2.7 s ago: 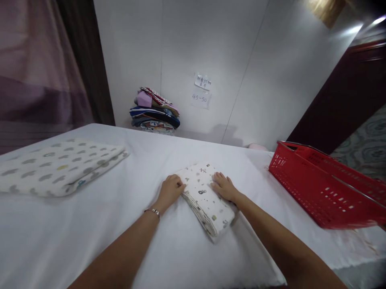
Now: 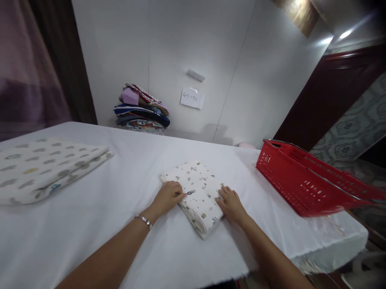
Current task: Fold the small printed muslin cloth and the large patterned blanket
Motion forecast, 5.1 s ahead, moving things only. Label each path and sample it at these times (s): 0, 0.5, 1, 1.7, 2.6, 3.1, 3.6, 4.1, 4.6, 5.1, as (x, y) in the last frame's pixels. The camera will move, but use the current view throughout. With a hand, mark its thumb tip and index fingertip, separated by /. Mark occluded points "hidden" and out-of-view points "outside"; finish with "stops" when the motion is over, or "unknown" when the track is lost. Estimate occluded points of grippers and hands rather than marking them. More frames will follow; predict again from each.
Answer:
small white printed muslin cloth: (197, 193) (199, 194) (207, 200) (204, 200) (201, 200) (204, 199) (210, 200) stops
left hand: (186, 194)/(180, 200) (185, 195)/(180, 199) (189, 198)/(188, 203) (188, 198)/(186, 201) (182, 196)/(179, 197) (182, 194)/(175, 186) (193, 196)/(178, 189) (195, 195)/(193, 197) (193, 197)/(190, 200) (194, 194)/(192, 197)
right hand: (217, 199)/(217, 191) (212, 180)/(216, 176) (222, 188)/(226, 189) (195, 198)/(194, 186) (210, 185)/(209, 175) unknown

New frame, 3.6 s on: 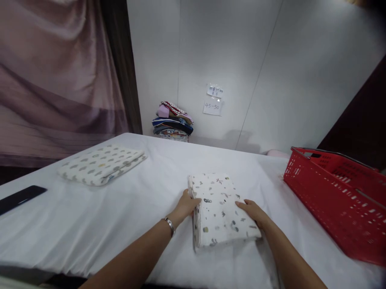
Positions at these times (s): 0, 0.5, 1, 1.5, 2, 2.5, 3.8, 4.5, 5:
small white printed muslin cloth: (220, 206) (221, 207) (221, 208) (220, 208) (214, 203) (198, 205) (180, 187) (172, 184) (172, 182)
left hand: (201, 199)/(190, 191) (202, 198)/(202, 200) (201, 200)/(199, 202) (201, 197)/(200, 200) (196, 191)/(197, 192) (183, 184)/(181, 187) (159, 174)/(151, 169) (177, 175)/(176, 173) (195, 193)/(194, 195)
right hand: (236, 201)/(237, 203) (237, 201)/(237, 204) (237, 200)/(237, 204) (236, 199)/(239, 201) (230, 197)/(233, 200) (223, 183)/(230, 182) (207, 184)/(209, 182) (200, 195)/(202, 195) (199, 198)/(200, 195)

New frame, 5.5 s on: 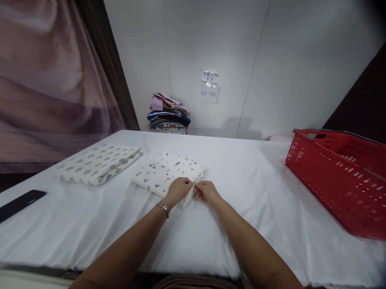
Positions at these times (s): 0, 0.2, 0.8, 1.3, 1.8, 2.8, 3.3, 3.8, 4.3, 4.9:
left hand: (192, 184)/(191, 189) (192, 182)/(189, 190) (184, 181)/(185, 178) (184, 181)/(185, 178) (184, 182)/(185, 178) (191, 181)/(192, 176) (191, 182)/(192, 177) (191, 182)/(192, 176) (190, 182)/(192, 177) (199, 181)/(195, 176)
right hand: (195, 183)/(195, 187) (194, 184)/(195, 188) (192, 190)/(194, 195) (190, 199)/(191, 201) (187, 202)/(189, 204) (193, 188)/(194, 192) (196, 181)/(198, 185) (199, 178)/(200, 181) (201, 173)/(201, 177) (207, 167)/(206, 170)

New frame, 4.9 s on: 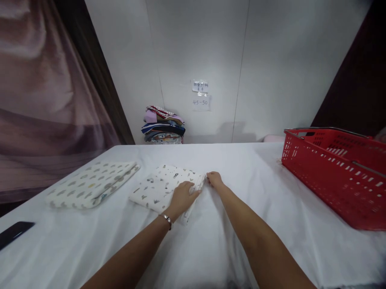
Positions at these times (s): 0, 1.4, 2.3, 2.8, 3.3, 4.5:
left hand: (199, 191)/(195, 186) (193, 187)/(193, 181) (196, 189)/(196, 182) (178, 187)/(180, 184) (143, 187)/(139, 188) (192, 218)/(188, 202)
right hand: (206, 175)/(205, 178) (200, 186)/(201, 188) (206, 179)/(204, 181) (193, 192)/(193, 183) (191, 193)/(193, 185) (201, 181)/(199, 184)

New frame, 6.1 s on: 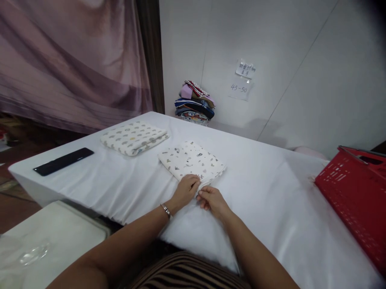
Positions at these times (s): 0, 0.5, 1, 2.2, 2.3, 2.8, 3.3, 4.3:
left hand: (199, 182)/(202, 185) (195, 179)/(198, 176) (188, 175)/(189, 167) (189, 158)/(184, 153) (193, 156)/(188, 151) (215, 166)/(213, 158) (207, 154)/(204, 147) (173, 149)/(169, 152)
right hand: (199, 192)/(200, 194) (200, 192)/(202, 196) (198, 193)/(201, 198) (195, 193)/(198, 196) (195, 193)/(198, 196) (194, 191)/(198, 194) (193, 191)/(197, 195) (218, 167)/(220, 168)

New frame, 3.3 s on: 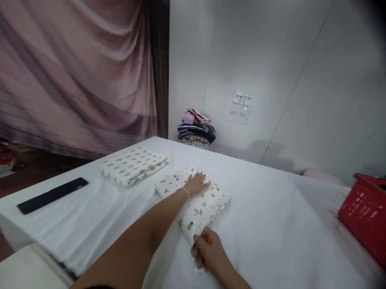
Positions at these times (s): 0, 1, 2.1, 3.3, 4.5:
small white printed muslin cloth: (193, 200) (194, 200) (201, 204) stops
left hand: (209, 182)/(205, 174) (172, 177)/(169, 179) (211, 250)/(215, 224) (198, 250)/(204, 220) (200, 250)/(205, 221)
right hand: (192, 233)/(197, 239) (221, 198)/(223, 199) (225, 220)/(225, 206) (174, 186)/(179, 177) (202, 185)/(207, 177)

